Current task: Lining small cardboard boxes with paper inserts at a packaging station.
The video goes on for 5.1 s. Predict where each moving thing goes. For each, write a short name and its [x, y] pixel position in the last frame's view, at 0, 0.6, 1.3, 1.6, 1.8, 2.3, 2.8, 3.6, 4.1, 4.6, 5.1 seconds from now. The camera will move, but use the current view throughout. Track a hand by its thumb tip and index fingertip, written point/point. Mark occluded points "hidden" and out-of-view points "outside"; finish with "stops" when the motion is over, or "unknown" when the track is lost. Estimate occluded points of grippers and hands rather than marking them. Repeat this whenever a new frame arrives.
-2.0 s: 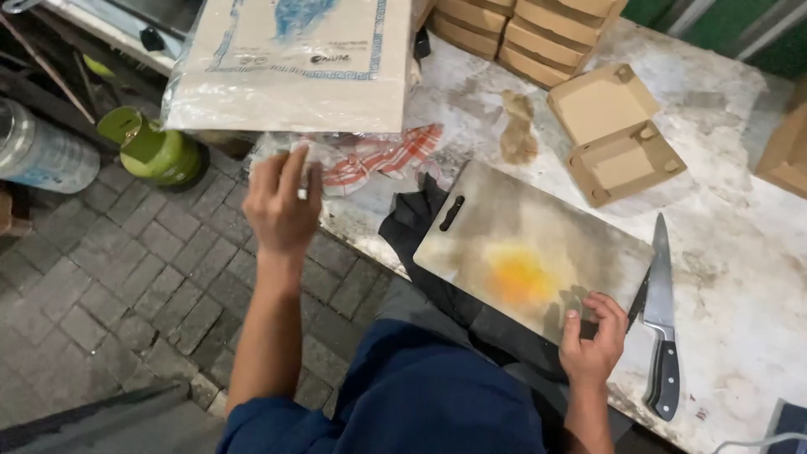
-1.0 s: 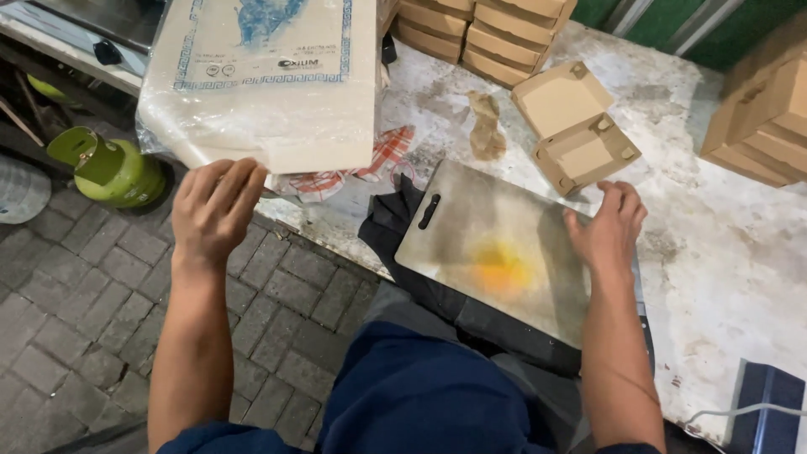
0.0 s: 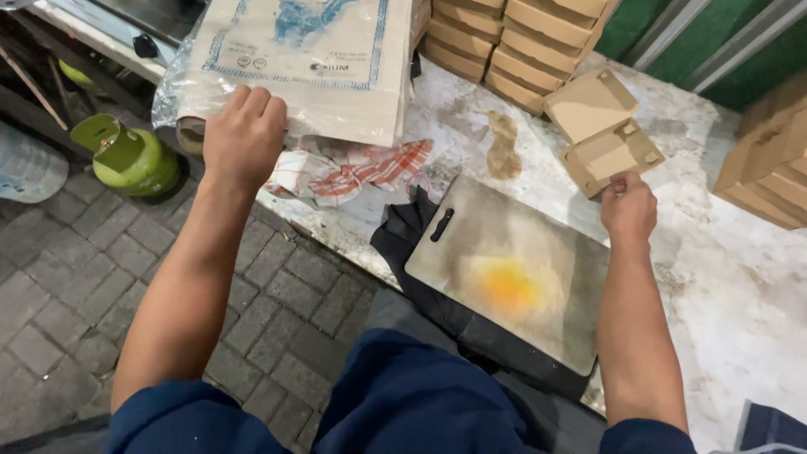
open small cardboard box: [603, 131] [640, 131] stops
brown paper sheet: [296, 122] [283, 123] [288, 114] [271, 127] [251, 180] [312, 299] [426, 247] [536, 274] [542, 245] [545, 242] [529, 250]
left hand: [277, 107]/[270, 123] [241, 120]/[255, 141] [274, 125]/[274, 133] [260, 162]/[270, 164] [277, 250]/[272, 244] [315, 405]/[303, 417] [509, 289]/[505, 288] [481, 363]/[506, 306] [508, 370]/[529, 333] [512, 304]/[506, 265] [500, 317]/[508, 297]
right hand: [615, 187]/[612, 184] [586, 182]/[631, 161] [337, 181]/[336, 135] [341, 175]/[352, 171] [349, 175]/[349, 173] [358, 147]/[351, 96] [567, 356]/[559, 323] [639, 366]/[627, 337] [573, 324]/[564, 296] [566, 314]/[562, 294] [563, 300]/[575, 279]

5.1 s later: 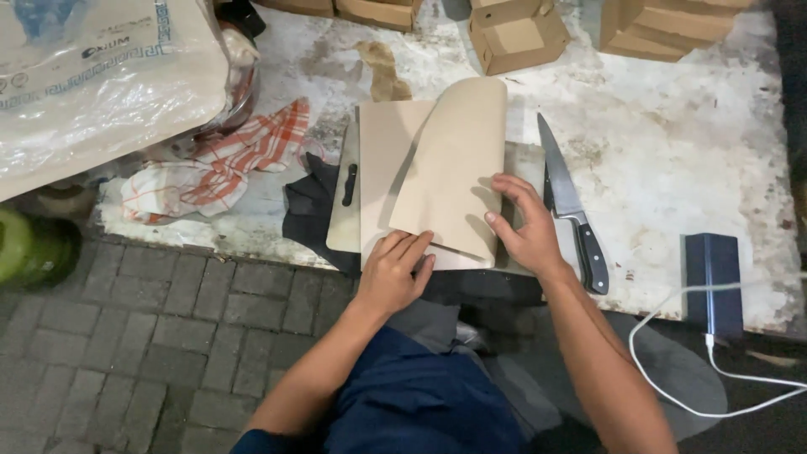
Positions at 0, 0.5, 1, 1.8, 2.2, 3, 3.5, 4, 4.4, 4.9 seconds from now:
left hand: [435, 255]/[434, 233] [427, 262]/[425, 238] [425, 262]/[427, 235] [399, 220]/[387, 194] [380, 186]/[378, 160] [383, 182]/[382, 153] [382, 179]/[384, 160] [414, 190]/[472, 170] [459, 179]/[496, 176] [448, 119]/[476, 116]
right hand: [487, 214]/[492, 188] [484, 225]/[493, 192] [488, 221]/[498, 190] [491, 230]/[492, 187] [490, 242]/[472, 201] [451, 238]/[449, 202] [444, 238]/[443, 204] stops

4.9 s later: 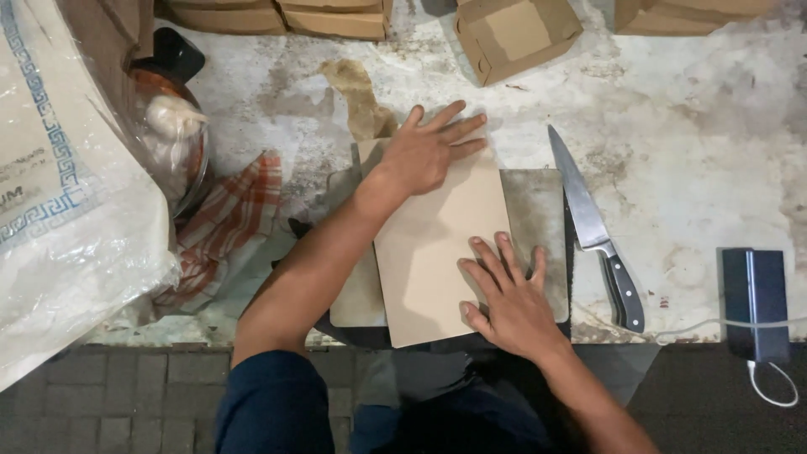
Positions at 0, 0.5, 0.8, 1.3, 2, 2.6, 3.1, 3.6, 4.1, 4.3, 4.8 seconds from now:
black-handled chef's knife: [593, 232] [593, 232] [593, 232] [593, 232] [593, 232] [593, 232] [593, 232] [592, 228] [582, 378] [564, 406] [516, 370]
brown paper sheet: [435, 237] [438, 245] [448, 276] [446, 274] [447, 276] [424, 228] [439, 241] [454, 230] [441, 210] [448, 207] [438, 227]
left hand: [444, 151]/[475, 141] [499, 167]/[513, 154] [491, 234]/[515, 215] [498, 230]/[517, 207] [513, 249]/[524, 198] [475, 184]/[484, 155] [479, 210]/[492, 173] [444, 336]/[450, 329] [429, 292]/[424, 297] [433, 294]/[428, 297] [419, 362]/[414, 323]
right hand: [461, 303]/[460, 260] [466, 311]/[463, 269] [482, 348]/[480, 302] [476, 315]/[501, 261] [475, 313]/[500, 258] [459, 269]/[480, 213] [522, 368]/[537, 304] [613, 285]/[626, 253] [598, 430]/[584, 417] [583, 451]/[568, 433] [523, 410]/[507, 394]

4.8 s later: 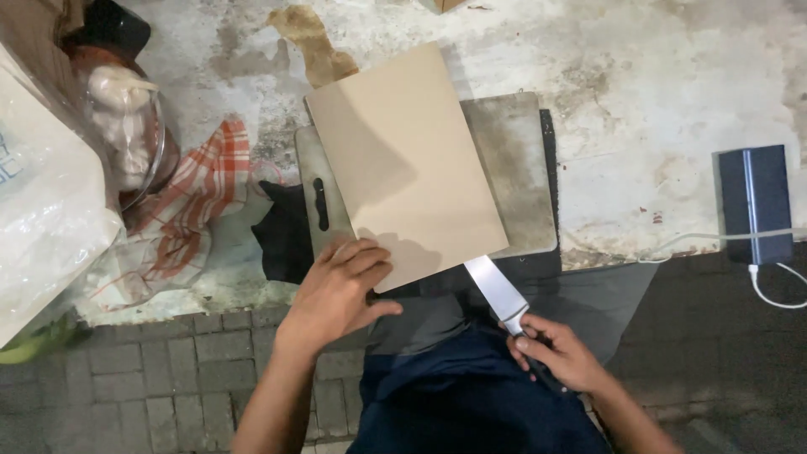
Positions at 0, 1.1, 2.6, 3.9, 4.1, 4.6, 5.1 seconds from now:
black-handled chef's knife: [508, 304] [500, 277] [507, 282] [514, 266] [512, 264] [509, 247] [520, 274]
brown paper sheet: [406, 166] [407, 165] [424, 193] [428, 222] [425, 220] [422, 215] [434, 234]
left hand: [403, 304]/[394, 266] [494, 238]/[485, 179] [499, 222]/[487, 158] [488, 187]/[490, 122] [486, 188]/[490, 122] [485, 187]/[489, 122] [494, 217]/[501, 148]
right hand: [517, 340]/[501, 328] [497, 310]/[485, 298] [496, 299]/[489, 304] [496, 298]/[494, 311] [494, 298]/[490, 310] [491, 287]/[486, 299] [504, 316]/[495, 322]

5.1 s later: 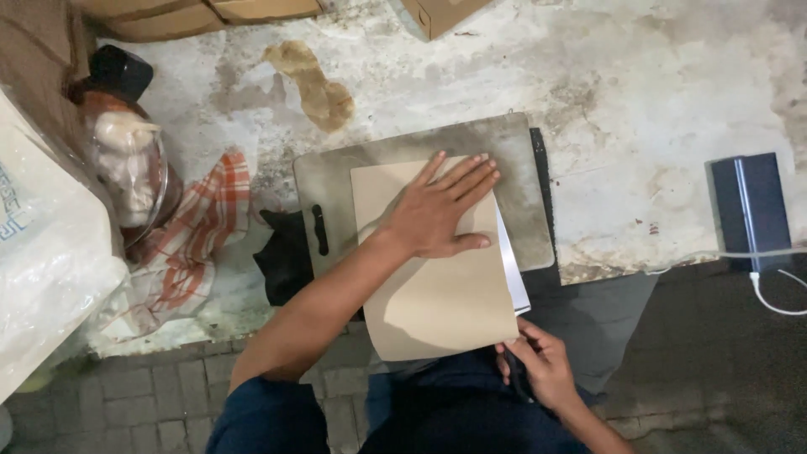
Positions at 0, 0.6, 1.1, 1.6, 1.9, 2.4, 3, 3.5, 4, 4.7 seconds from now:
black-handled chef's knife: [518, 293] [513, 266] [566, 232] [583, 159] [607, 133] [621, 129] stops
brown paper sheet: [432, 256] [434, 250] [427, 252] [430, 253] [436, 246] [314, 207] [248, 140] [333, 193] [420, 207] [459, 188]
brown paper half sheet: hidden hidden hidden hidden hidden hidden [334, 174] [248, 129] stops
left hand: [490, 237]/[494, 170] [490, 231]/[491, 167] [490, 232]/[487, 167] [398, 295]/[370, 316] [399, 338]/[380, 329] [227, 257]/[213, 248] [222, 224]/[214, 222] [337, 279]/[325, 268] [416, 295]/[381, 254] [417, 270]/[408, 274]
right hand: [506, 334]/[497, 340] [500, 303]/[488, 293] [547, 283]/[541, 275] [600, 231]/[616, 194] [626, 194]/[634, 159] [606, 202]/[637, 172] [531, 213]/[540, 189] [504, 254]/[513, 210] [508, 279]/[506, 240] [549, 241]/[548, 228]

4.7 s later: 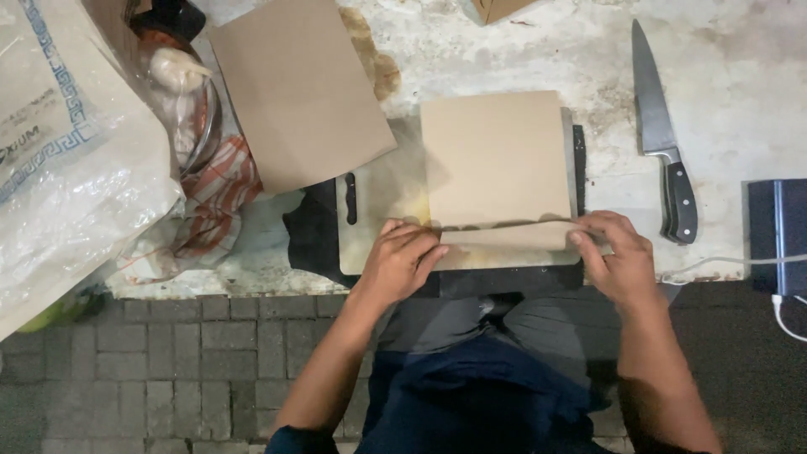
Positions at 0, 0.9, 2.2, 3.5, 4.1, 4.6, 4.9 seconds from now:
brown paper sheet: [497, 173] [490, 164] stops
left hand: [446, 247]/[436, 251] [434, 210]/[427, 212] [449, 206]/[452, 179] [457, 238]/[445, 179] [477, 246]/[447, 193] [485, 289]/[490, 237] [474, 303]/[481, 245]
right hand: [577, 238]/[578, 225] [559, 200]/[570, 189] [555, 192]/[563, 182] [516, 228]/[520, 229] [539, 241]/[549, 226] [510, 253]/[505, 221] [590, 205]/[587, 179]

